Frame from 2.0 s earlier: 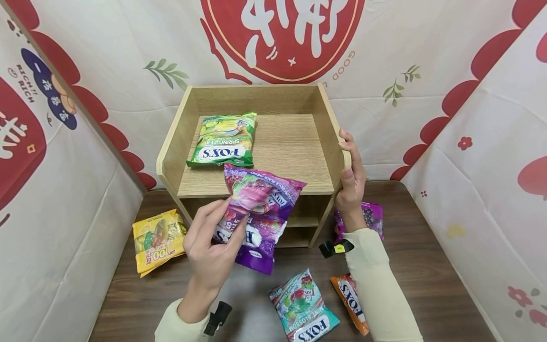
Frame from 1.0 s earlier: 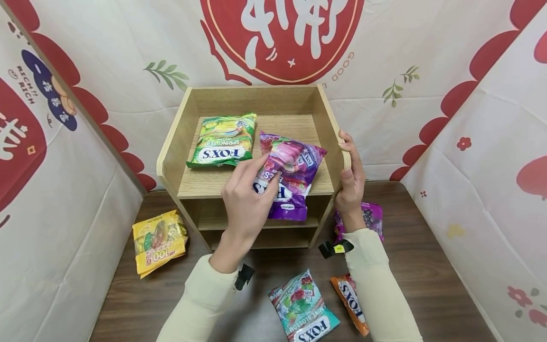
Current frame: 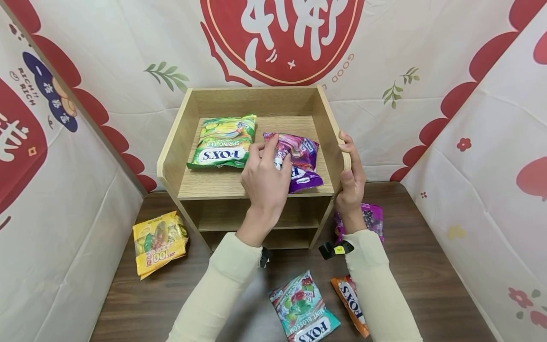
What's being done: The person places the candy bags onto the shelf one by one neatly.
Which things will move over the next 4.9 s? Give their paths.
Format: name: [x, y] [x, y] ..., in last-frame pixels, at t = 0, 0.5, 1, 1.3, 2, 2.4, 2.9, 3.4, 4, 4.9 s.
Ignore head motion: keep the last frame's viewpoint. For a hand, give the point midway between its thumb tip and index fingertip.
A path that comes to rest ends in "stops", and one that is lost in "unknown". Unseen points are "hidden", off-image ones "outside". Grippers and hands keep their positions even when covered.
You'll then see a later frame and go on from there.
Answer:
purple Fox's Berries candy bag: [291, 162] [292, 162] [294, 165] [293, 167] [294, 150] [295, 143] stops
left hand: [293, 145] [305, 163] [309, 186] [312, 188] [316, 168] [316, 161] [315, 157] [316, 157] [312, 163] [278, 225]

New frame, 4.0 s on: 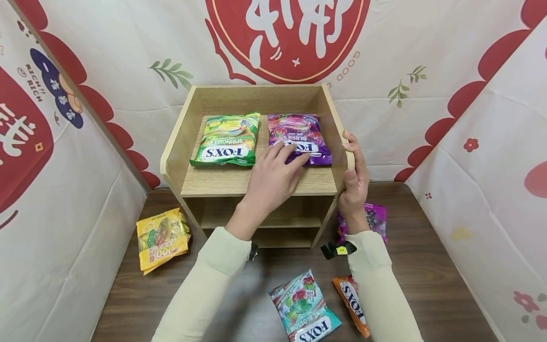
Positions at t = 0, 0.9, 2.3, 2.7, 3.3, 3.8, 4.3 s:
left hand: [315, 163] [280, 224] [187, 248] [188, 250] [185, 248] [182, 252] [191, 262]

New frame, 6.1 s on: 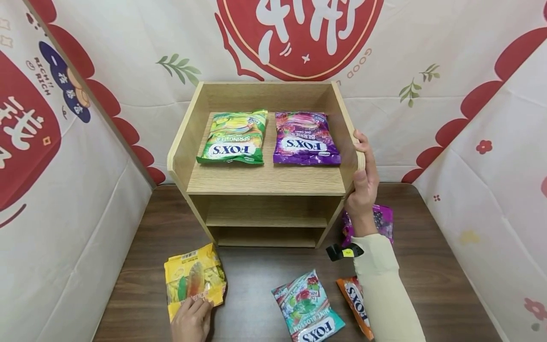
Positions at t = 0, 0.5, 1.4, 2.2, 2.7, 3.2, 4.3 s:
yellow Lot 100 gummy bag: [195, 279] [202, 290] [203, 290] [201, 289] [207, 290] [215, 286] [230, 255]
left hand: [220, 306] [223, 322] [198, 290] [198, 288] [201, 289] [209, 289] [225, 261]

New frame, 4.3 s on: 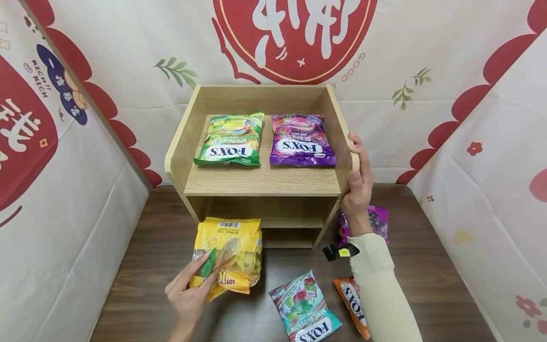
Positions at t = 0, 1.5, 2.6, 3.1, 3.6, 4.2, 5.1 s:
yellow Lot 100 gummy bag: [227, 256] [236, 218] [239, 220] [239, 220] [236, 212] [235, 205] [231, 208]
left hand: [222, 261] [233, 212] [249, 222] [258, 236] [250, 223] [251, 207] [255, 228]

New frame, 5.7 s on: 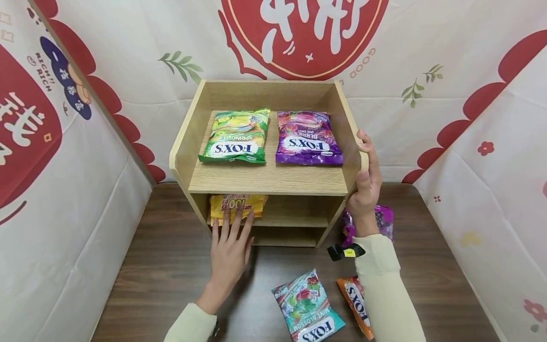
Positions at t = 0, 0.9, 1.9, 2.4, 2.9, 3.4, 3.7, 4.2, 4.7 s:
left hand: [261, 225] [261, 220] [217, 208] [201, 160] stops
right hand: [368, 155] [368, 156] [368, 157] [370, 156] [369, 156] [373, 185] [357, 232] [338, 281] [324, 303]

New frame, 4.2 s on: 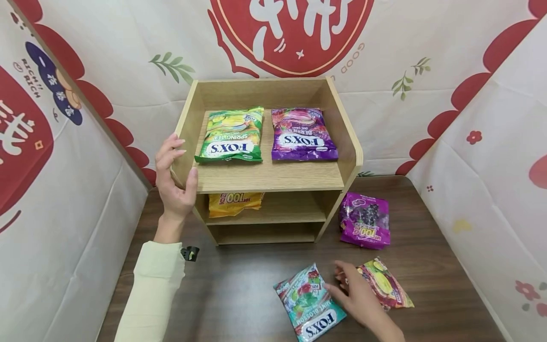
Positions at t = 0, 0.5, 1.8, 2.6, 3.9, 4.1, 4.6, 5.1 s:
teal Fox's Mint Blossom candy bag: [309, 302] [307, 303] [303, 301] [304, 291] [296, 244] [296, 235] [296, 219] [290, 216]
right hand: [338, 274] [325, 296] [325, 295] [329, 286] [325, 245] [324, 236] [322, 219] [321, 215]

